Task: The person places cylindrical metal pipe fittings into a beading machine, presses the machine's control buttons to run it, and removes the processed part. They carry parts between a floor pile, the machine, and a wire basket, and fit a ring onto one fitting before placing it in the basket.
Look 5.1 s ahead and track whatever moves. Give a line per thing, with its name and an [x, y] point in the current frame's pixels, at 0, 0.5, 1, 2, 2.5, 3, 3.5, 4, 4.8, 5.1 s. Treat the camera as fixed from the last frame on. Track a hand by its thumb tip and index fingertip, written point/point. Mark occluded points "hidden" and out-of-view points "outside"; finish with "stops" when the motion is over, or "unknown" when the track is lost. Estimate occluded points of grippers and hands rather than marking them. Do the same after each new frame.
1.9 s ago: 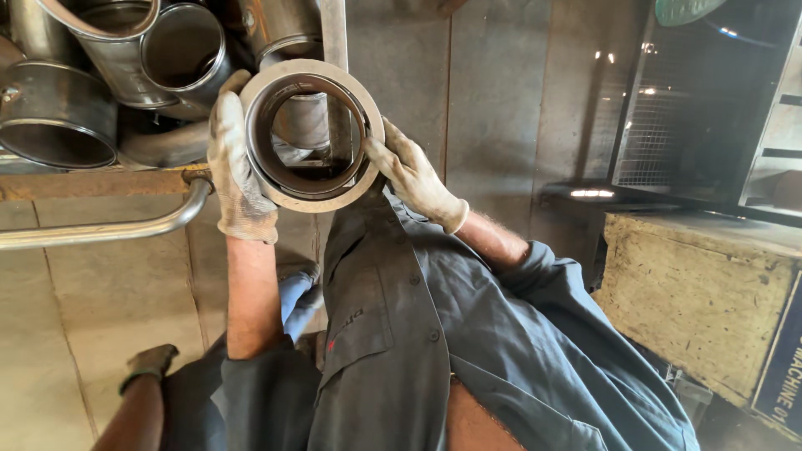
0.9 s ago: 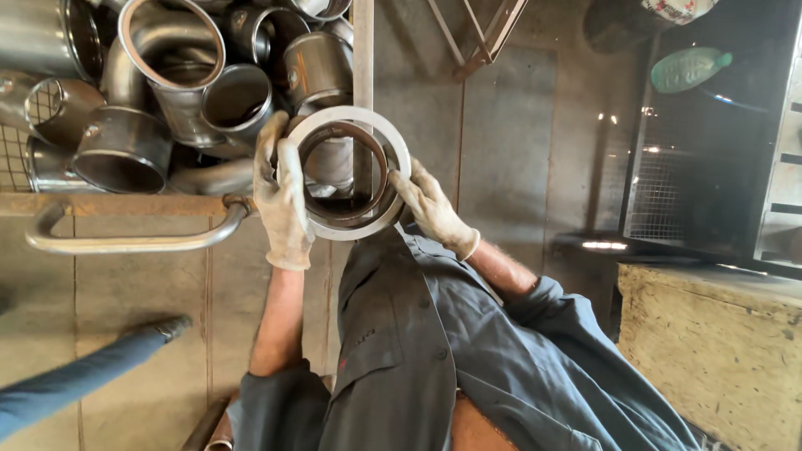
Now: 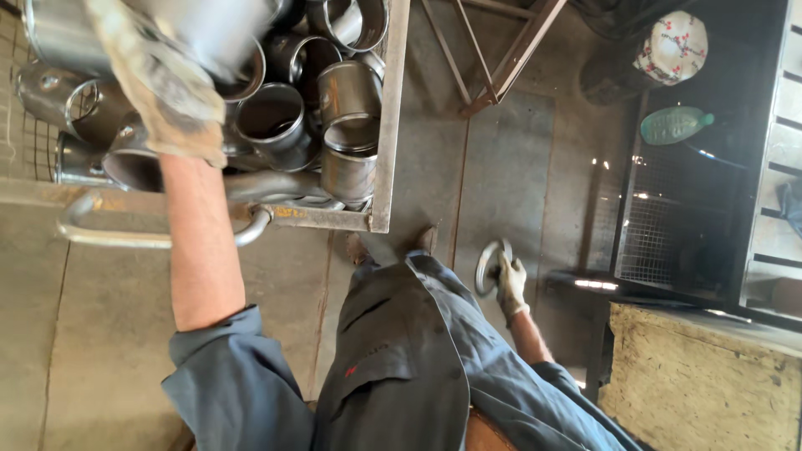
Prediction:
flat metal ring: [493, 267] [488, 357] [568, 439] outside outside outside outside hidden hidden hidden
left hand: [126, 29]/outside [417, 196]/[419, 178] [458, 287]/[448, 285] [570, 393]/[551, 382] [586, 376]/[566, 365] [607, 404]/[589, 388] outside/[601, 450] outside outside outside
right hand: [500, 243]/[497, 251] [476, 346]/[473, 358] [475, 397]/[462, 399] outside outside outside outside outside outside outside

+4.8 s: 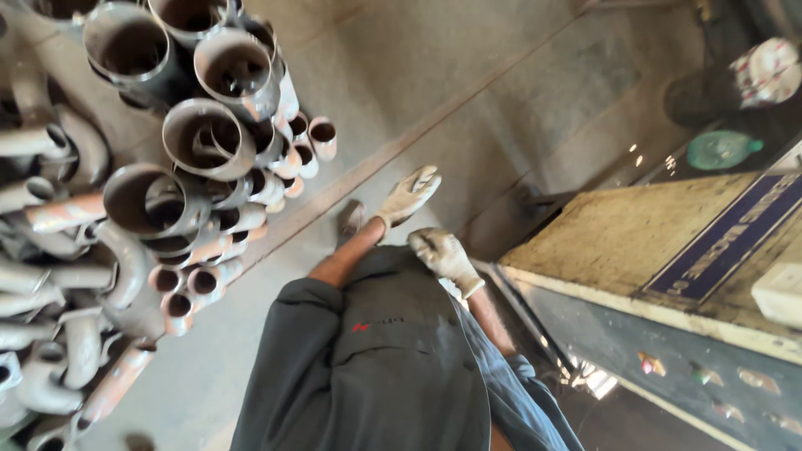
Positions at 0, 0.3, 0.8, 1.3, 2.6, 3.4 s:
steel cylinder fitting with small side boss: hidden hidden hidden hidden [300, 257] [650, 223]
left hand: [435, 181]/[430, 167] [336, 259]/[324, 255] [301, 272]/[292, 270] [245, 261]/[242, 250] [266, 251]/[280, 251] [634, 213]/[664, 162]
right hand: [414, 240]/[414, 238] [427, 300]/[432, 305] [407, 299]/[406, 310] [357, 305]/[357, 316] [375, 342]/[376, 348] [592, 368]/[595, 356]

